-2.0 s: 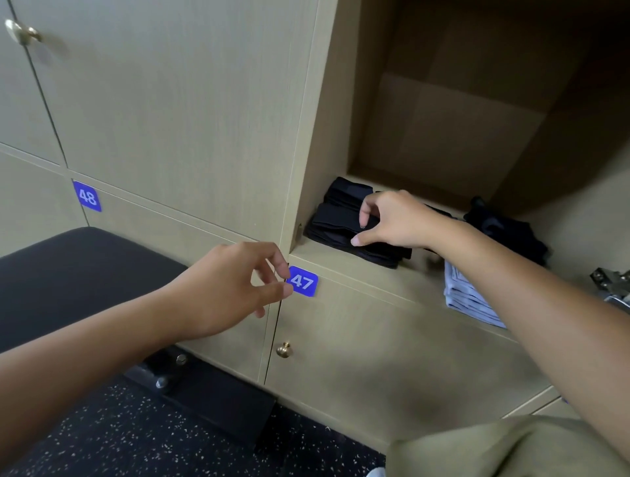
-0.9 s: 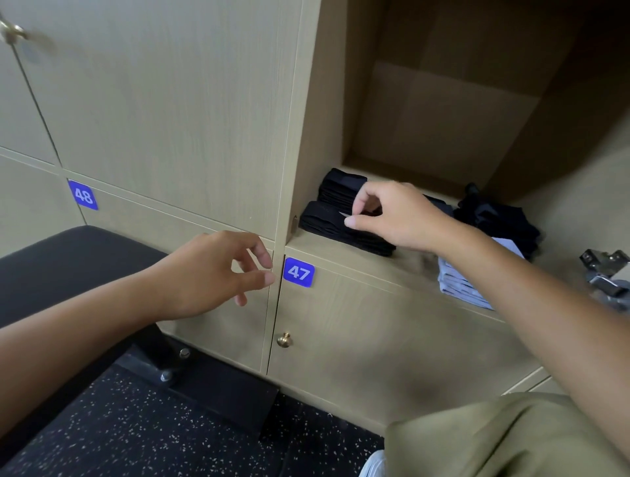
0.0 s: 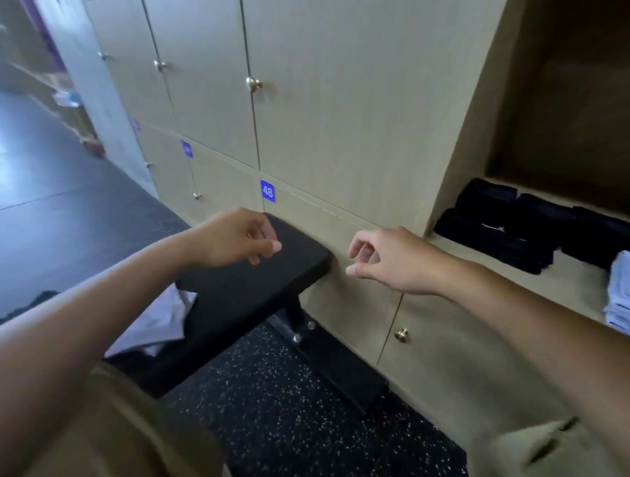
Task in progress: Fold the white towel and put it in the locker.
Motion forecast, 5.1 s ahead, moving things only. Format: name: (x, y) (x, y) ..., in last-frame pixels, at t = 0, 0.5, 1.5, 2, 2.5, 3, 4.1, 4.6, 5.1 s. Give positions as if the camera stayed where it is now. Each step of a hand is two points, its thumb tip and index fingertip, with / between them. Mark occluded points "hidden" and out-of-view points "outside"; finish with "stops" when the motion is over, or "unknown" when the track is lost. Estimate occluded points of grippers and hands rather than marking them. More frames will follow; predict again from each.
white towel: (153, 320) (139, 308) (190, 264) (272, 253) (370, 261) (403, 293) (354, 281) (363, 233) (384, 266)
left hand: (277, 246)/(272, 247) (157, 282)/(160, 260) (192, 236)/(187, 240) (265, 221)/(260, 228) (353, 251)/(346, 254) (379, 273)/(389, 261) (295, 250)/(287, 252) (289, 205)/(288, 208) (351, 209)/(350, 206)
right hand: (344, 269)/(350, 259) (261, 280)/(267, 269) (229, 258)/(250, 232) (293, 236)/(307, 233) (372, 228)/(379, 233) (414, 254)/(414, 255) (426, 288)/(424, 287) (457, 207)/(441, 207) (427, 197)/(413, 201)

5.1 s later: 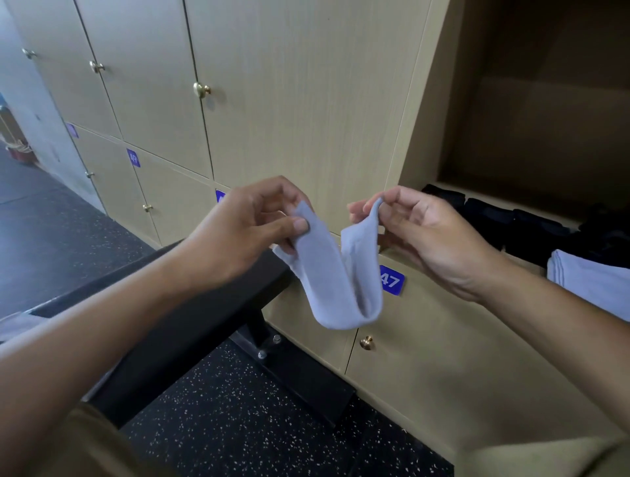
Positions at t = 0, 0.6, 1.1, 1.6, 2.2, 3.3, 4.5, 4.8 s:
white towel: (337, 285) (391, 271) (417, 265) (449, 247) (485, 238) outside outside outside
left hand: (302, 223)/(301, 220) (369, 219)/(364, 220) (396, 216)/(378, 204) (408, 201)/(392, 206) (441, 230)/(424, 234) (591, 274)/(581, 236) (527, 243)/(520, 241) (437, 236)/(427, 244)
right hand: (378, 208)/(364, 213) (377, 208)/(365, 209) (399, 229)/(386, 225) (432, 221)/(425, 213) (479, 216)/(506, 209) outside (554, 234)/(561, 230) (488, 233)/(495, 236)

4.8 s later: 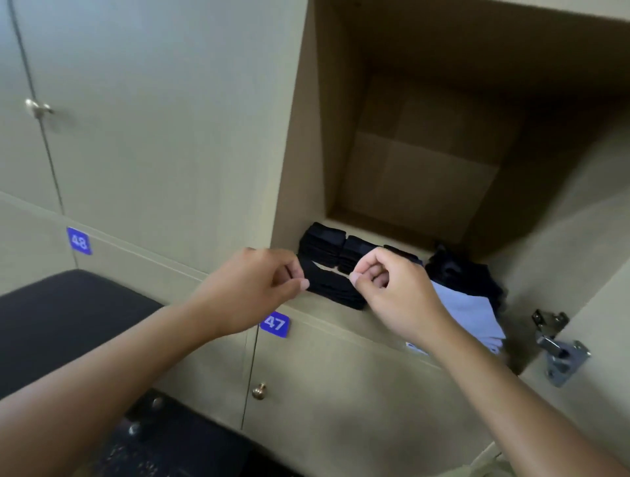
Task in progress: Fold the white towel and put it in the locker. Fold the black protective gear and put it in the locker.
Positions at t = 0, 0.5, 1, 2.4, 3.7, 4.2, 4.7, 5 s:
black wrist wrap: hidden hidden hidden outside (242, 299) (304, 291) (303, 283) (330, 247)
left hand: (308, 281)/(300, 288) (156, 314)/(153, 321) outside outside (230, 293)/(232, 288) (291, 292)/(294, 280) (275, 263)/(264, 259) (271, 281)/(264, 273)
right hand: (353, 275)/(358, 277) (232, 300)/(234, 300) (79, 372)/(84, 362) (29, 391)/(29, 377) (255, 274)/(265, 269) (311, 269)/(323, 252) (327, 286)/(313, 267) (348, 251)/(343, 232)

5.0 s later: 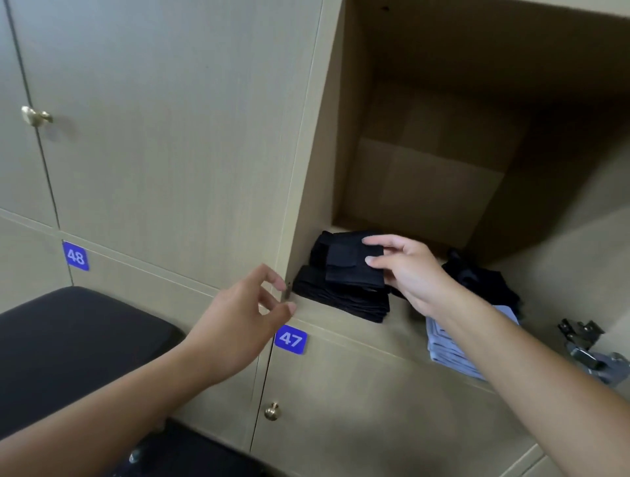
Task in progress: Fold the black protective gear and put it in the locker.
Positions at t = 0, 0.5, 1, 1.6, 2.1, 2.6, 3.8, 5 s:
black wrist wrap: (354, 260) (348, 232) (338, 237) stops
left hand: (294, 298)/(285, 289) (298, 320)/(292, 314) (291, 325)/(284, 321) (266, 317)/(259, 314) (212, 328)/(203, 332) (109, 339)/(96, 342) unknown
right hand: (366, 262)/(361, 242) (361, 236)/(359, 216) (348, 242)/(347, 228) (346, 239)/(346, 235) (305, 277)/(300, 281) (189, 324)/(189, 329) outside (2, 349)/outside

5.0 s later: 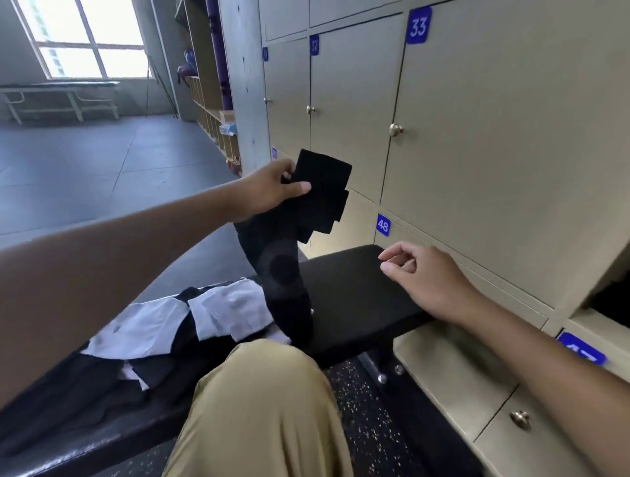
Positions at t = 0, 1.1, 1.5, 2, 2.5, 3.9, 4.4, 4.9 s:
black wrist wrap: (323, 181) (403, 202) (449, 208) (585, 217) (621, 290) outside outside outside
black wrist wrap: (305, 214) (363, 218) (399, 234) (479, 254) (514, 271) (572, 314) (587, 330) (583, 330)
black knee pad with gray ring: (279, 270) (361, 320) stops
left hand: (309, 183)/(304, 182) (361, 197)/(355, 196) (406, 218)/(402, 213) (478, 236)/(484, 240) (535, 252)/(541, 266) (589, 291)/(586, 296) (607, 308)/(602, 314) (602, 309)/(600, 315)
right hand: (384, 263)/(381, 263) (396, 220)/(398, 212) (450, 217)/(441, 214) (590, 234)/(582, 224) (600, 319)/(585, 268) outside outside outside

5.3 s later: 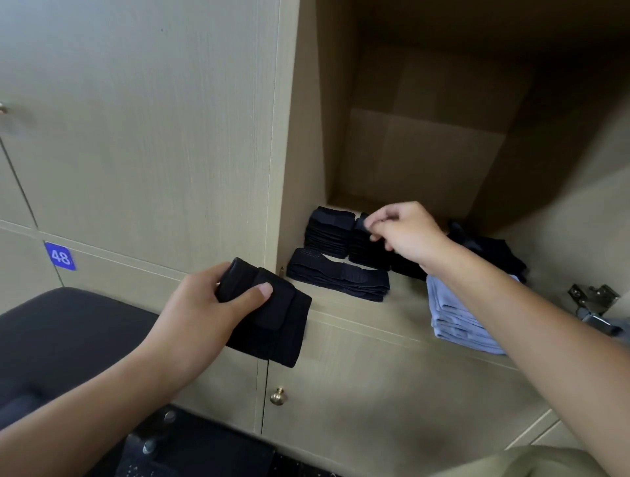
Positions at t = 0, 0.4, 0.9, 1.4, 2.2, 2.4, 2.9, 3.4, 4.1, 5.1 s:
black wrist wrap: (264, 313) (274, 299) (308, 304) (306, 262) (426, 219) (426, 225) (422, 235) (414, 241) stops
black knee pad with gray ring: (20, 408) (20, 408) (20, 408) (20, 408) (20, 408) (20, 408) (20, 408) (20, 408) (20, 408) (16, 471)
left hand: (267, 284)/(271, 289) (273, 270)/(280, 269) (297, 294)/(288, 292) (295, 263)/(283, 267) (338, 321)/(327, 324) (339, 324)/(329, 326) (335, 326)/(325, 328) (323, 326)/(309, 327) (206, 320)/(196, 324) (52, 427)/(57, 392)
right hand: (371, 224)/(364, 226) (296, 268)/(298, 275) (298, 262)/(304, 238) (322, 250)/(327, 246) (436, 216)/(435, 203) (441, 224)/(431, 212) (431, 237)/(430, 230) (420, 231)/(423, 226) (296, 304)/(293, 299) (210, 361)/(209, 348)

